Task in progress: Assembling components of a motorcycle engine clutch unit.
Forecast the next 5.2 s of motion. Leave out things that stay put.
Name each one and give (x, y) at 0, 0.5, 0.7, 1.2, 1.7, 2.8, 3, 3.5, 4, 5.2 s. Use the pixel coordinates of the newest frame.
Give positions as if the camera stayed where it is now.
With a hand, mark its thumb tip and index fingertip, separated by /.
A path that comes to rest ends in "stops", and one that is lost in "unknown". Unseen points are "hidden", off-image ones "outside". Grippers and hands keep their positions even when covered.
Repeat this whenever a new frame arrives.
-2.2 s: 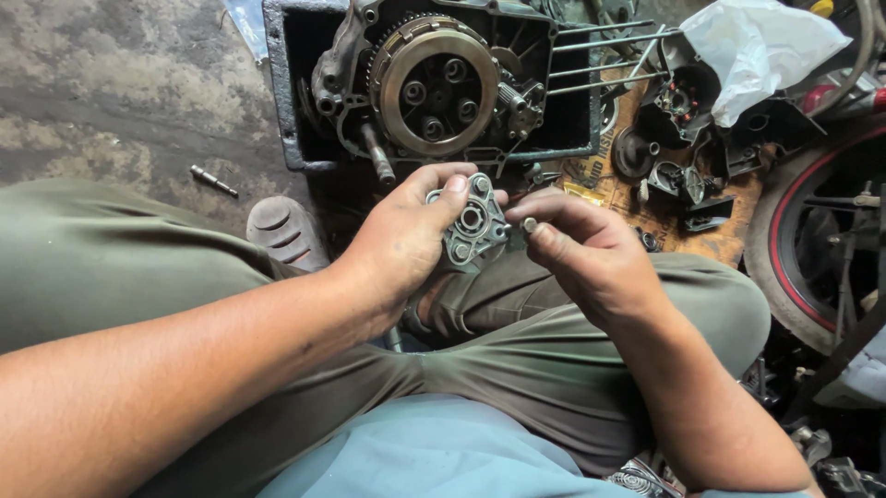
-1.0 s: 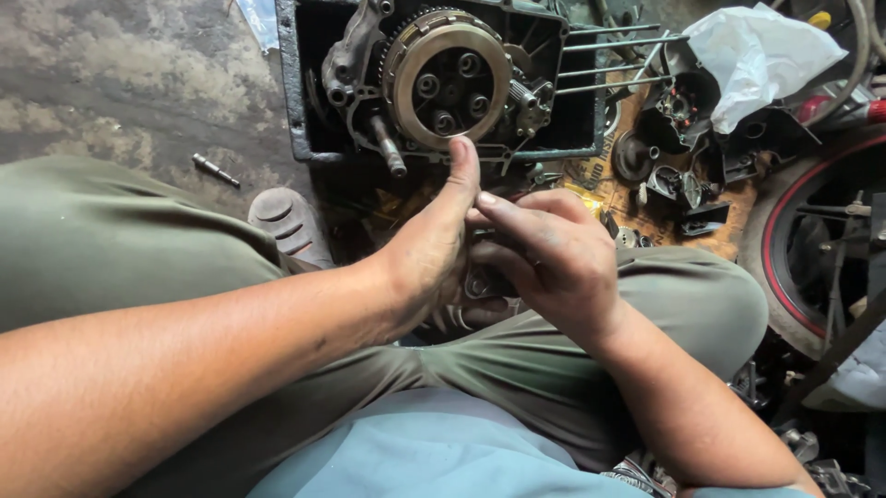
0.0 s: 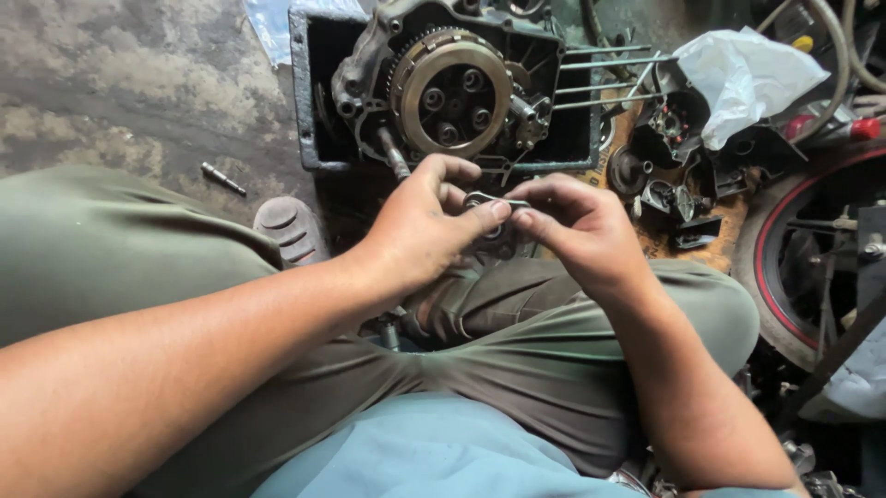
metal clutch lifter plate with centre bearing: (493, 225) (488, 116) (476, 116) (470, 115) (465, 113) stops
left hand: (501, 207)/(475, 173) (467, 119)/(441, 69) (454, 108)/(435, 89) (451, 116)/(433, 102) (449, 119)/(431, 105) (445, 114)/(429, 102) stops
right hand: (521, 219)/(511, 200) (508, 99)/(496, 77) (496, 100)/(485, 73) (493, 95)/(495, 74) (482, 96)/(489, 71) (472, 96)/(479, 78) (468, 89)/(484, 80) (483, 133)/(493, 119) (478, 127)/(500, 119) (460, 144)/(488, 121)

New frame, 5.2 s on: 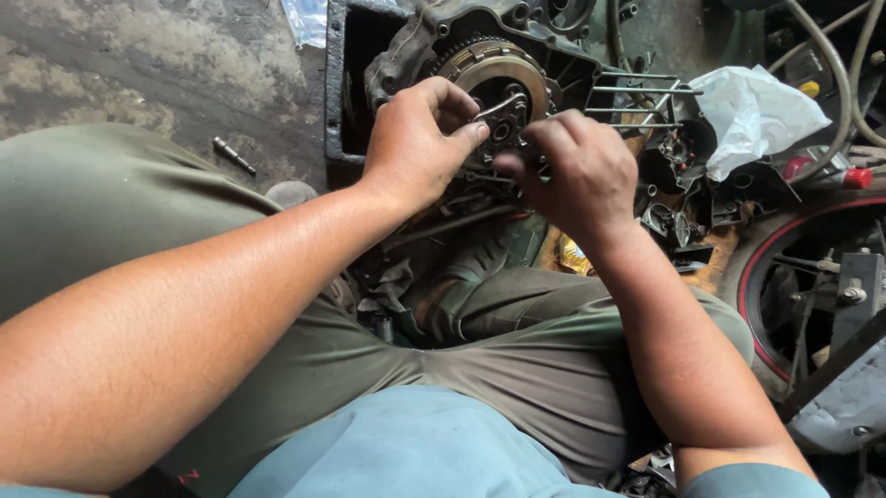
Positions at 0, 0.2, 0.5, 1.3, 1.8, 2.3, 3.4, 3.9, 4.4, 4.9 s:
metal clutch lifter plate with centre bearing: (501, 129) (501, 124) (505, 124) (497, 123) (499, 123) (497, 118) (498, 119) (502, 110) (500, 117) (503, 135)
left hand: (484, 127)/(470, 113) (484, 128)/(470, 111) (483, 132)/(474, 118) (477, 127)/(482, 116) (478, 127)/(478, 110) (474, 125)/(475, 106) (468, 119)/(470, 112) (472, 121)/(475, 114) (448, 167)/(437, 124) (464, 187)/(450, 177)
right hand: (497, 159)/(528, 139) (485, 172)/(496, 154) (490, 178)/(491, 157) (476, 166)/(495, 152) (476, 165)/(493, 151) (478, 164)/(488, 147) (472, 165)/(484, 147) (482, 168)/(474, 154) (519, 124)/(532, 99) (523, 140)/(530, 118)

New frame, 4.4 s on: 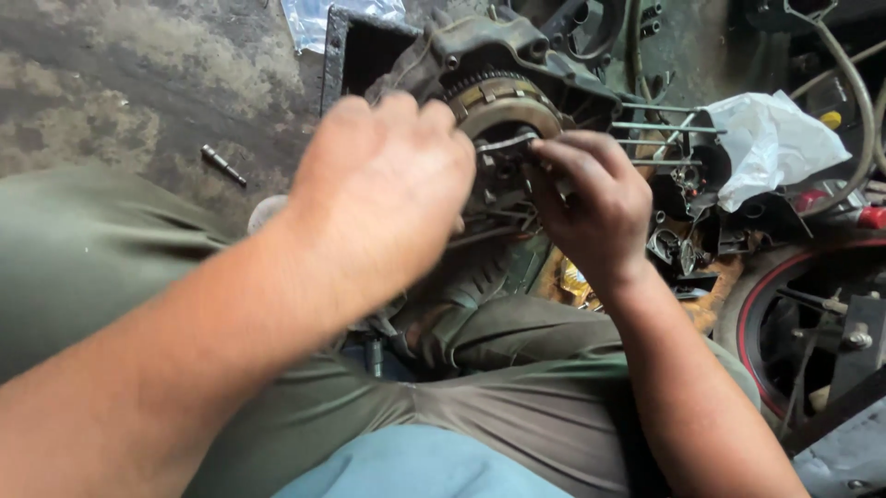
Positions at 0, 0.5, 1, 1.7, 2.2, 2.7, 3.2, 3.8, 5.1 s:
metal clutch lifter plate with centre bearing: (504, 160) (505, 178) (505, 195) (526, 186) (512, 213) (509, 214) (509, 217) (509, 208) (511, 208)
left hand: (441, 219)/(430, 172) (457, 248)/(441, 231) (465, 244)/(443, 233) (485, 194)/(491, 191) (471, 203)/(482, 194) (460, 209)/(480, 205) (458, 215)/(489, 203) (468, 215)/(479, 193) (465, 196)/(489, 197)
right hand: (524, 169)/(542, 146) (527, 184)/(538, 165) (516, 196)/(541, 181) (540, 199)/(539, 177) (523, 208)/(548, 197) (511, 200)/(545, 193) (523, 213)/(536, 198) (521, 203)/(546, 201) (516, 199)/(544, 194)

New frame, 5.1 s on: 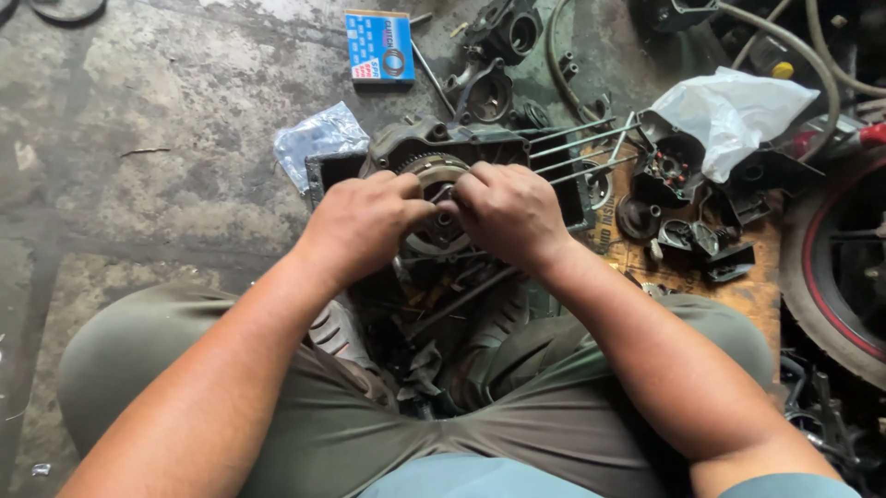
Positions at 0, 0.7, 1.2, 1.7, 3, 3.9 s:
metal clutch lifter plate with centre bearing: (444, 216) (449, 204) (444, 209) (446, 197) (442, 196) (440, 187)
left hand: (411, 222)/(425, 215) (431, 238)/(430, 242) (435, 250)/(439, 250) (427, 240)/(432, 240) (428, 233)/(426, 236) (427, 221)/(423, 225)
right hand: (444, 208)/(461, 196) (461, 223)/(484, 213) (462, 224)/(480, 215) (470, 215)/(482, 214) (455, 217)/(476, 213) (452, 203)/(472, 205)

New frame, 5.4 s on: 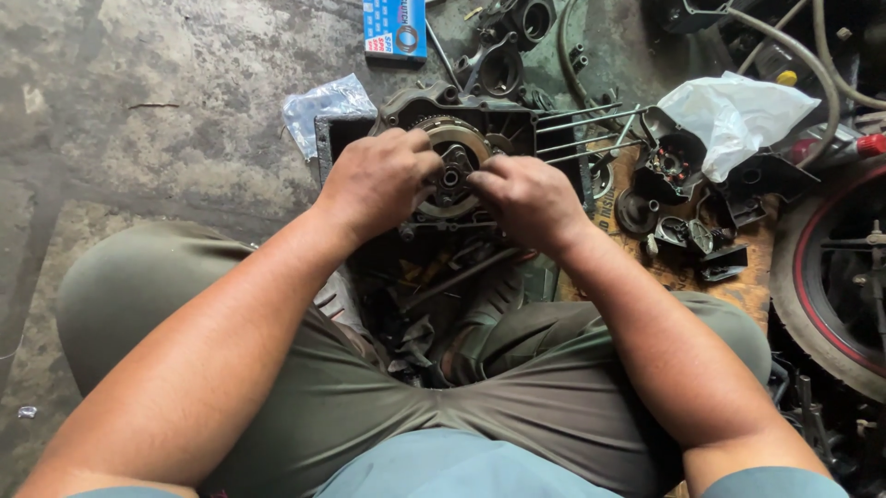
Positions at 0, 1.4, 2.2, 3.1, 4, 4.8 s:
right hand: (482, 192)/(472, 178) (462, 185)/(488, 185) (469, 189)/(491, 189) (468, 187)/(489, 191) (466, 186)/(490, 189) (461, 169)/(469, 155)

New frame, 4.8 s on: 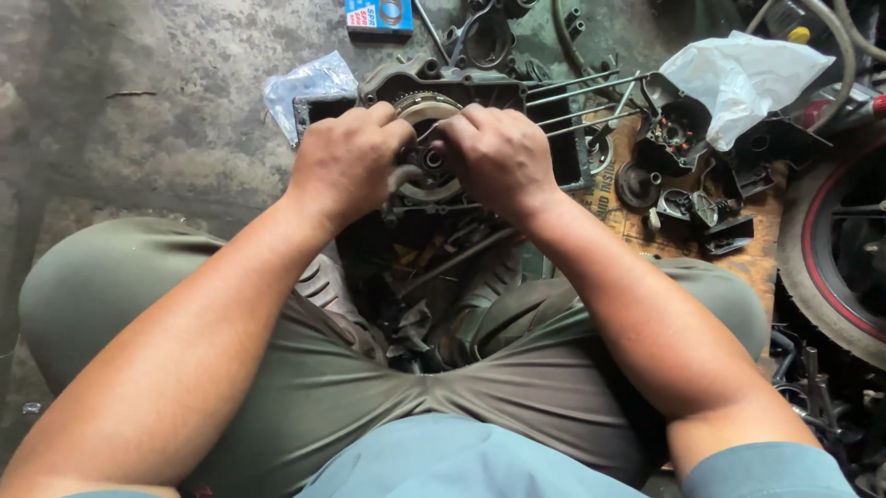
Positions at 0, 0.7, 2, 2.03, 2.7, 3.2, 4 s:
left hand: (406, 173)/(407, 143) (405, 172)/(410, 157) (409, 162)/(414, 154) (411, 164)/(415, 152) (403, 151)/(406, 154) (409, 154)/(415, 159) (401, 161)/(404, 154)
right hand: (440, 143)/(447, 128) (440, 146)/(447, 133) (437, 138)/(454, 129) (436, 136)/(455, 129) (434, 131)/(457, 129) (439, 132)/(460, 134) (423, 186)/(443, 194)

